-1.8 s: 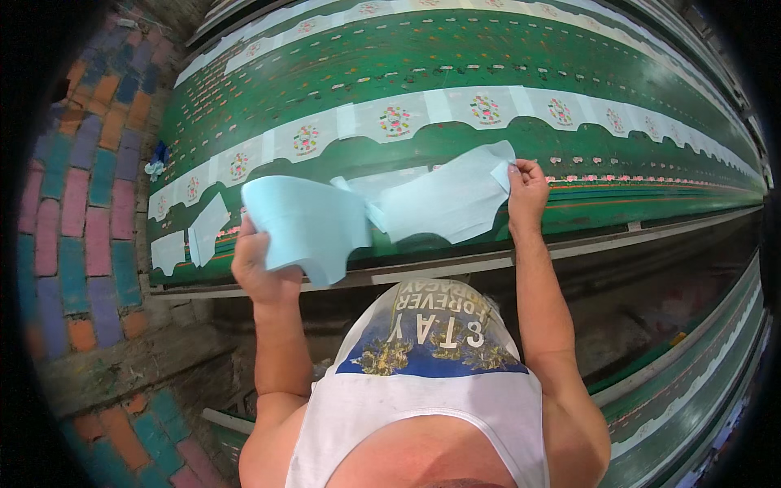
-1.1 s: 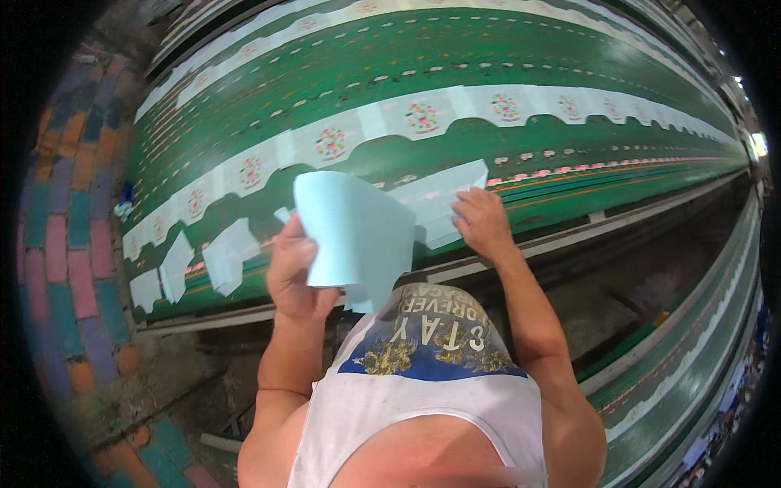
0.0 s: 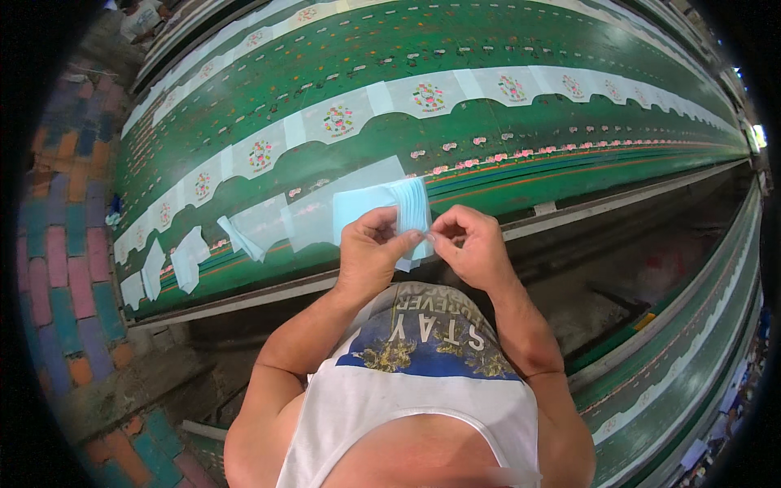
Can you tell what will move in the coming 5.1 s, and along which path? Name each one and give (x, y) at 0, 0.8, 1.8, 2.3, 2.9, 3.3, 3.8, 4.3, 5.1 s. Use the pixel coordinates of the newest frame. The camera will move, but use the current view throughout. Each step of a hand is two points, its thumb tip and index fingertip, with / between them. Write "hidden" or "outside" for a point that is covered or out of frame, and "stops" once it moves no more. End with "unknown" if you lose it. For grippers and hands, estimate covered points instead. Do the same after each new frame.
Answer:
stack of light blue fabric pieces: (397, 213) (419, 232) (286, 217) (384, 171) (527, 163) (473, 169) (579, 116) (631, 152) (652, 184)
light blue fabric piece: hidden hidden (509, 147) (475, 163) (471, 172) stops
left hand: (420, 236)/(412, 215) (433, 246)/(422, 216) (247, 232)/(261, 186) (371, 183)/(375, 148) (517, 167)/(512, 147) (449, 175)/(434, 136) (569, 116)/(559, 96) (642, 165)/(637, 156) (652, 194)/(651, 186)
right hand: (432, 237)/(438, 231) (449, 250)/(453, 247) (476, 159)/(461, 144) (455, 180)/(447, 171) (571, 146)/(570, 146) (589, 148)/(586, 147) (608, 146)/(604, 139) (641, 170)/(643, 166) (658, 193)/(657, 192)

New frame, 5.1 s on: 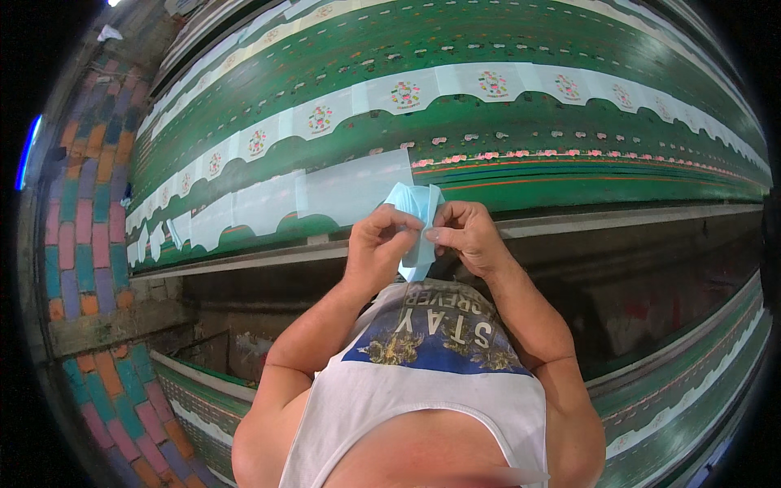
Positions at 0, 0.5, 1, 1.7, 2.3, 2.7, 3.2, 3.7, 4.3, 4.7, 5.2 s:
stack of light blue fabric pieces: (415, 222) (425, 216) (414, 213) (416, 210) (416, 209) (378, 203) (265, 209) (292, 187) (470, 147) (442, 170) (418, 178)
light blue fabric piece: hidden hidden hidden hidden hidden (476, 194) (538, 129) (470, 160) (468, 162) stops
light blue fabric piece: hidden hidden hidden hidden hidden hidden hidden hidden (494, 139) (516, 156) (548, 160)
left hand: (413, 237)/(416, 224) (425, 235)/(424, 235) (414, 227)/(413, 227) (413, 218)/(414, 218) (410, 218)/(411, 218) (350, 208)/(350, 209) (229, 229)/(244, 181) (256, 197)/(265, 192) (469, 152)/(455, 137) (404, 179)/(400, 161) (366, 163)/(388, 141)
right hand: (430, 236)/(436, 233) (435, 240)/(443, 236) (425, 227)/(431, 225) (431, 219)/(435, 218) (425, 222)/(428, 220) (496, 176)/(501, 176) (532, 132)/(524, 105) (416, 178)/(402, 164) (502, 142)/(504, 146) (562, 139)/(558, 141) (596, 146)/(593, 146)

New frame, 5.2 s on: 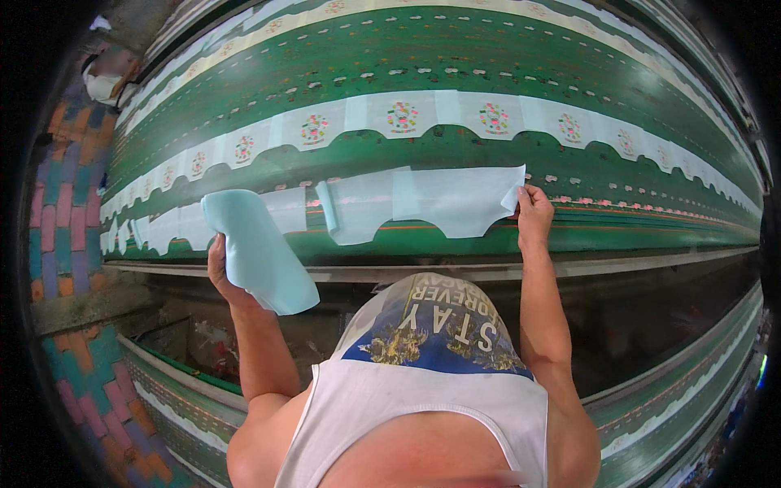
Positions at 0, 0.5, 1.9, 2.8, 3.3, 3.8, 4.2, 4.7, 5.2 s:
stack of light blue fabric pieces: (259, 250) (435, 193) (577, 252) (476, 217) (518, 205) (620, 211) (603, 220) (650, 201) (679, 219)
light blue fabric piece: (461, 199) (492, 196) stops
light blue fabric piece: hidden hidden (583, 240) (621, 192) (580, 204) (597, 206) (610, 208) stops
light blue fabric piece: hidden hidden hidden hidden hidden (568, 193) (574, 205) (592, 214) (565, 202)
left hand: (217, 240)/(233, 221) (431, 206)/(435, 189) (573, 265)/(575, 239) (420, 234)/(435, 195) (496, 217)/(505, 177) (616, 217)/(611, 198) (608, 230)/(589, 191) (648, 195)/(639, 177) (681, 230)/(681, 222)
right hand: (520, 188)/(518, 186) (513, 199)/(508, 194) (599, 261)/(601, 259) (601, 196)/(597, 179) (544, 218)/(538, 207) (635, 215)/(633, 220) (645, 207)/(643, 207) (659, 210)/(657, 206) (685, 233)/(687, 229)

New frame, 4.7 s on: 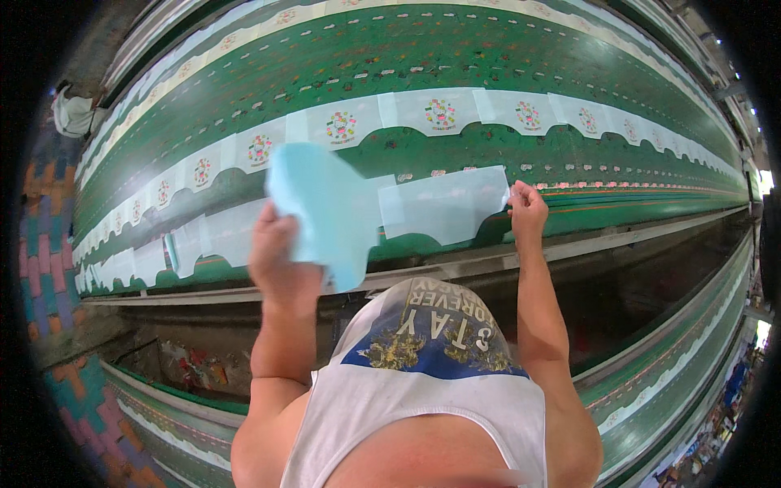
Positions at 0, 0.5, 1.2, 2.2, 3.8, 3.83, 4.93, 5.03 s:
stack of light blue fabric pieces: (322, 211) (482, 206) (555, 239) (421, 220) (603, 214) (608, 216) (667, 210) (670, 213)
light blue fabric piece: (445, 205) (417, 199) stops
light blue fabric piece: hidden hidden hidden (617, 163) (559, 188) stops
left hand: (275, 216)/(287, 190) (487, 223)/(489, 209) (558, 247)/(557, 233) (396, 239)/(391, 197) (607, 221)/(597, 194) (612, 221)/(603, 192) (669, 218)/(668, 205) (671, 219)/(670, 207)
right hand: (514, 188)/(515, 184) (500, 226)/(506, 218) (570, 251)/(572, 250) (622, 178)/(621, 164) (629, 183)/(628, 182) (629, 184)/(628, 183) (672, 222)/(673, 223) (677, 223)/(677, 225)

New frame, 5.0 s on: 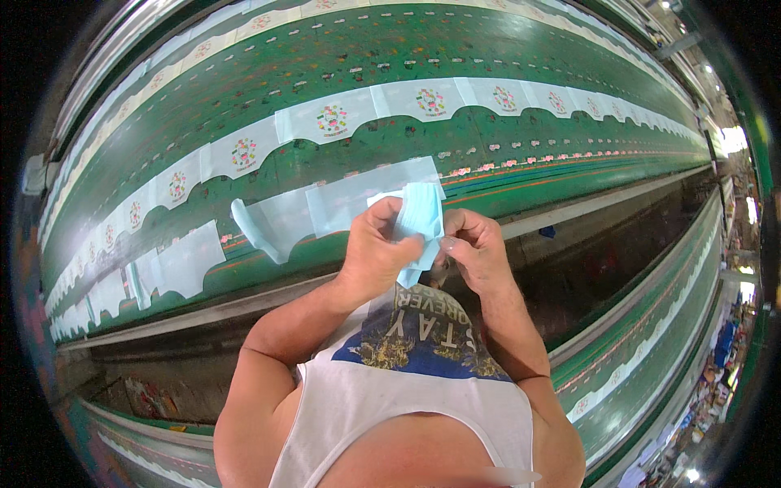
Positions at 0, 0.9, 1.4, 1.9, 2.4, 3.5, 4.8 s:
stack of light blue fabric pieces: (419, 226) (347, 252) (413, 218) (493, 181) (491, 173) (602, 164) (613, 173)
light blue fabric piece: hidden (552, 145) (494, 169) stops
light blue fabric piece: hidden hidden hidden hidden (512, 174) (530, 161) (530, 161)
left hand: (422, 237)/(421, 214) (317, 274)/(310, 220) (362, 247)/(362, 189) (500, 190)/(489, 168) (472, 179)/(462, 155) (604, 169)/(600, 161) (615, 171)/(604, 152)
right hand: (442, 241)/(448, 242) (565, 159)/(564, 143) (455, 181)/(443, 167) (515, 188)/(510, 188) (567, 148)/(565, 147) (608, 163)/(605, 161) (648, 170)/(649, 167)

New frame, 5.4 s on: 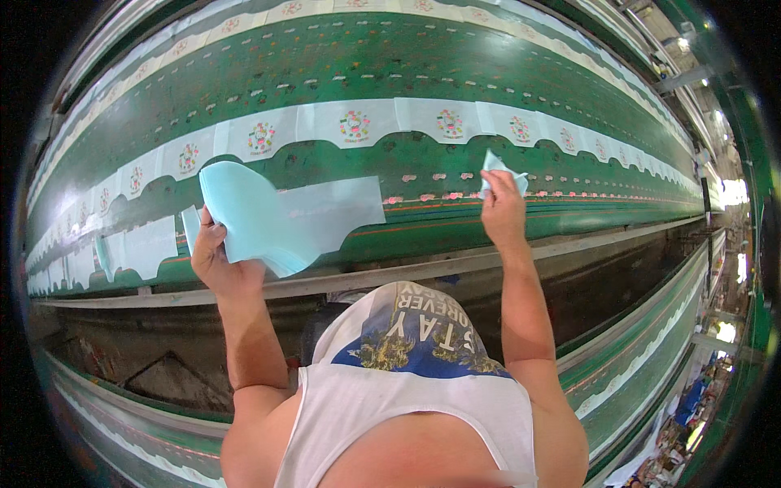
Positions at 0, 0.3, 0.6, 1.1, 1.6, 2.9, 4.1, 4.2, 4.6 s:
stack of light blue fabric pieces: (254, 220) (272, 214) (308, 219) (511, 226) (471, 229) (580, 220) (564, 202) (562, 203) (579, 219)
light blue fabric piece: (500, 172) (454, 194) (439, 197) (428, 199) stops
light blue fabric piece: hidden hidden hidden hidden (578, 226) (622, 199) stops
light blue fabric piece: hidden hidden hidden hidden hidden hidden (638, 197) (639, 192) (598, 194)
left hand: (212, 228)/(223, 189) (218, 233)/(229, 191) (278, 232)/(291, 184) (510, 241)/(507, 228) (457, 239)/(457, 214) (583, 228)/(580, 218) (560, 209)/(556, 180) (555, 211)/(554, 181) (572, 229)/(570, 197)
right hand: (491, 191)/(486, 173) (415, 210)/(404, 193) (408, 226)/(398, 211) (518, 245)/(520, 238) (536, 216)/(537, 215) (584, 226)/(581, 222) (658, 203)/(659, 197) (650, 198)/(652, 191) (575, 196)/(573, 188)

